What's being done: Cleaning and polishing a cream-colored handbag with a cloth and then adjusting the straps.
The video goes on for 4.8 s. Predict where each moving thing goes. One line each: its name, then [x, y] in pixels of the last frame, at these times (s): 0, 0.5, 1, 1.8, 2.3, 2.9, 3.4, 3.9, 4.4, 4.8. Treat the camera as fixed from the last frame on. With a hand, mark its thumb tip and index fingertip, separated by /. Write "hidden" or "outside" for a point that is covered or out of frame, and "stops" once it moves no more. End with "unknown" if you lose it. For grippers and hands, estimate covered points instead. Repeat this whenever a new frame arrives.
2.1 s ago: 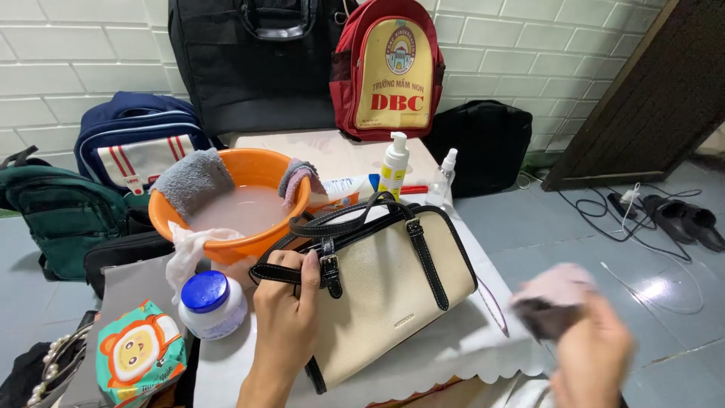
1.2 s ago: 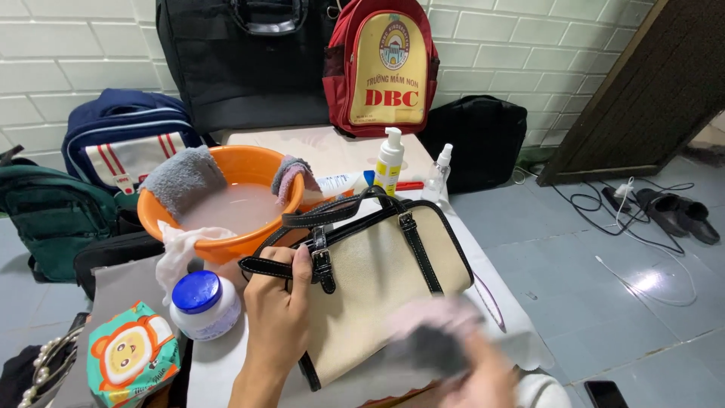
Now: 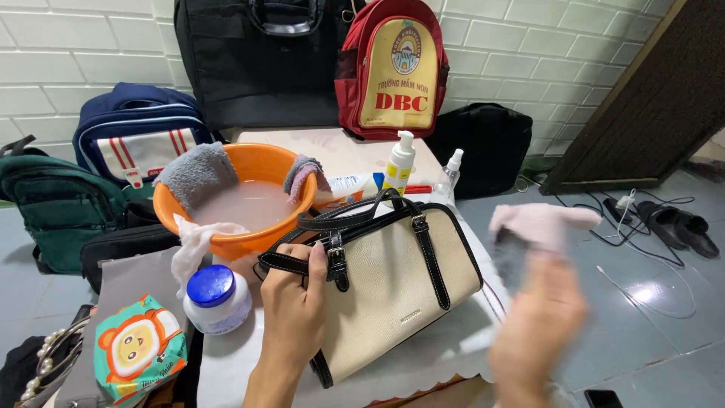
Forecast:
small pink and grey cloth: [535, 232] [357, 313] [422, 195] [426, 295] [382, 284] [367, 336] [344, 240] [370, 301] [322, 295] [371, 346]
left hand: [320, 252]/[326, 272] [319, 251]/[323, 269] [318, 248]/[323, 267] [315, 249]/[321, 266] [314, 251]/[318, 270] [324, 256]/[316, 265] [333, 309]/[320, 256] [329, 318]/[311, 257] [335, 331]/[318, 255] [350, 358]/[322, 257]
right hand: [532, 257]/[517, 246] [342, 360]/[339, 331] [411, 242]/[401, 217] [466, 293]/[447, 276] [365, 319]/[360, 306] [371, 364]/[373, 337] [341, 281]/[329, 258] [400, 324]/[381, 294] [326, 335]/[319, 320] [394, 382]/[377, 368]

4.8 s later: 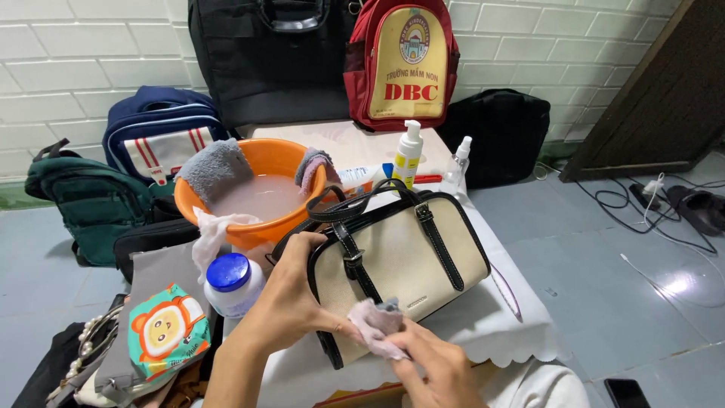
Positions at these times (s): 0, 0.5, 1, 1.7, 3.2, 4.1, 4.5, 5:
cream handbag with black straps: [393, 270] [394, 269] [396, 267] [398, 266] [378, 267] [386, 266] [394, 288] [407, 308]
small pink and grey cloth: [377, 325] [393, 246] [366, 256] [400, 327] [479, 259] [483, 255] [497, 230] [496, 246]
left hand: [357, 336]/[330, 241] [362, 314]/[328, 241] [334, 254]/[331, 246] [332, 242]/[329, 246] [323, 263]/[321, 254] [341, 283]/[323, 266] [351, 334]/[331, 312] [333, 341]/[333, 351]
right hand: [399, 359]/[383, 346] [398, 259]/[382, 254] [357, 283]/[365, 261] [402, 350]/[398, 325] [502, 271]/[492, 259] [483, 227]/[464, 235] [497, 220]/[486, 224] [504, 253]/[491, 259]

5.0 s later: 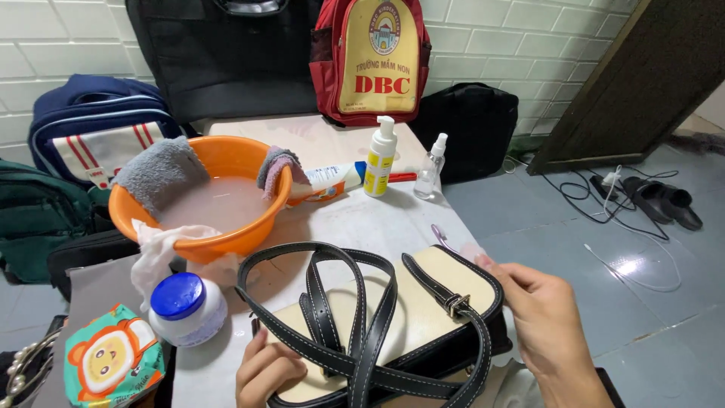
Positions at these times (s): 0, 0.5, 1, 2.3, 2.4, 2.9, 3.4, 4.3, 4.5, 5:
cream handbag with black straps: [385, 326] [371, 331] [380, 322] [377, 300] [373, 300] [372, 295] [373, 295] [380, 301] stops
small pink and grey cloth: [478, 256] [430, 215] [345, 370] [300, 235] [294, 243] [385, 212] [348, 282] [347, 237] [316, 290] [298, 240]
left hand: [305, 367]/[305, 377] [325, 396]/[325, 391] [334, 395]/[329, 391] [320, 367]/[312, 336] [317, 367]/[307, 336] [320, 361]/[318, 333] [311, 373]/[311, 333] [309, 307]/[281, 287] [305, 314]/[279, 295] [306, 310]/[292, 296]
right hand: [487, 264]/[473, 270] [446, 238]/[424, 212] outside/[360, 398] [306, 271]/[289, 244] [302, 293]/[286, 269] [398, 241]/[377, 218] [344, 336]/[345, 287] [356, 250]/[353, 233] [326, 313]/[319, 297] [318, 246]/[310, 230]

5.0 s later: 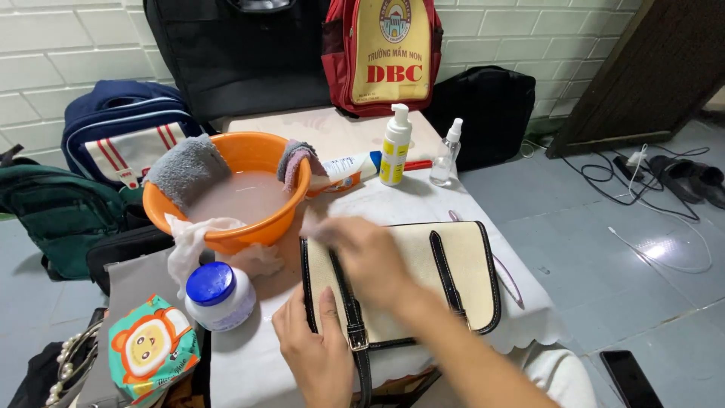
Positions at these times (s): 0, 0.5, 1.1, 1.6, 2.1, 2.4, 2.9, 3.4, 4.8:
cream handbag with black straps: [402, 286] [398, 287] [397, 291] [406, 289] [407, 289] [404, 289] [401, 287] [401, 283] [392, 216]
small pink and grey cloth: [317, 229] [308, 281] [302, 245] [298, 212] [349, 241] [392, 271] [550, 174] [410, 340] [366, 251]
left hand: [327, 296]/[313, 283] [326, 302]/[308, 288] [343, 303]/[257, 296] [351, 289]/[282, 288] [338, 296]/[315, 298] [335, 295]/[314, 299] [335, 290]/[315, 300] [333, 295]/[308, 294] [360, 267]/[363, 283]
right hand: [336, 234]/[328, 218] [343, 276]/[320, 261] [294, 304]/[311, 298] [310, 189]/[286, 180] [363, 291]/[346, 260] [421, 332]/[396, 306] [553, 170]/[547, 157] [457, 334]/[442, 312] [384, 229]/[359, 232]

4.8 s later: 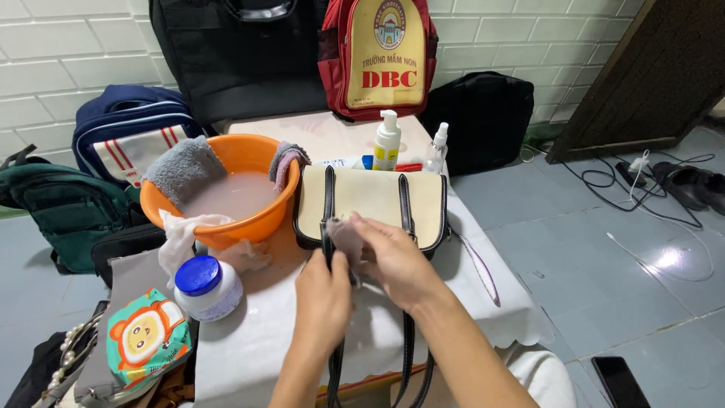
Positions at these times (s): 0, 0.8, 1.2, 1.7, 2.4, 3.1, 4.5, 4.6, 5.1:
cream handbag with black straps: [370, 209] [374, 212] [367, 211] [364, 207] [368, 205] [362, 209] [354, 232] [355, 223] [357, 212]
small pink and grey cloth: [344, 240] [354, 296] [358, 352] [394, 354] [370, 369] [377, 331] [388, 229] [394, 247] [419, 240]
left hand: [340, 256]/[343, 272] [362, 230]/[349, 263] [339, 239]/[350, 247] [342, 267]/[362, 283] [301, 234]/[308, 249] [338, 243]/[364, 284] [362, 162]/[344, 166] [324, 136]/[316, 147] [419, 229]/[390, 228]
right hand: [359, 219]/[338, 223] [338, 262]/[346, 247] [367, 317]/[366, 300] [394, 320]/[395, 276] [359, 359]/[368, 300] [371, 328]/[371, 270] [402, 203]/[381, 172] [405, 222]/[384, 196] [418, 211]/[420, 167]

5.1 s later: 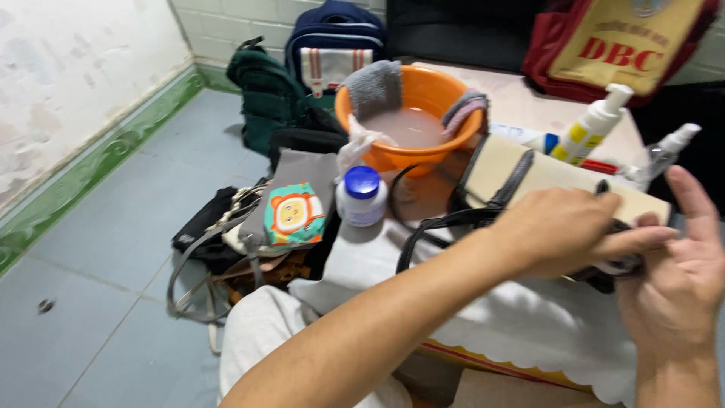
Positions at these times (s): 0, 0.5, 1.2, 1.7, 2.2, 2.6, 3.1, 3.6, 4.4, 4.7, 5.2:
cream handbag with black straps: [561, 198] [594, 237] [584, 238] [584, 237] [586, 240] [580, 238] [587, 239] [590, 239] [591, 244] [594, 243] [600, 244]
small pink and grey cloth: [621, 261] [629, 291] [634, 255] [568, 260] [632, 219] [721, 158] [558, 264] [549, 172] [542, 170] [551, 242] [525, 156]
left hand: [654, 249]/[588, 232] [625, 218]/[568, 238] [559, 275]/[568, 202] [550, 281]/[552, 192] [560, 293]/[550, 188] [563, 298]/[540, 180] [567, 297]/[535, 180] [560, 279]/[525, 175] [557, 287]/[527, 174] [537, 289]/[533, 177] [514, 261]/[485, 200]
right hand: [643, 227]/[671, 177] [646, 308]/[680, 283] [670, 314]/[644, 257] [579, 319]/[556, 278] [590, 266]/[584, 222] [693, 206]/[680, 156] [595, 277]/[564, 236] [529, 226]/[531, 182] [528, 221]/[528, 181] [575, 282]/[548, 237] [499, 207]/[502, 167]

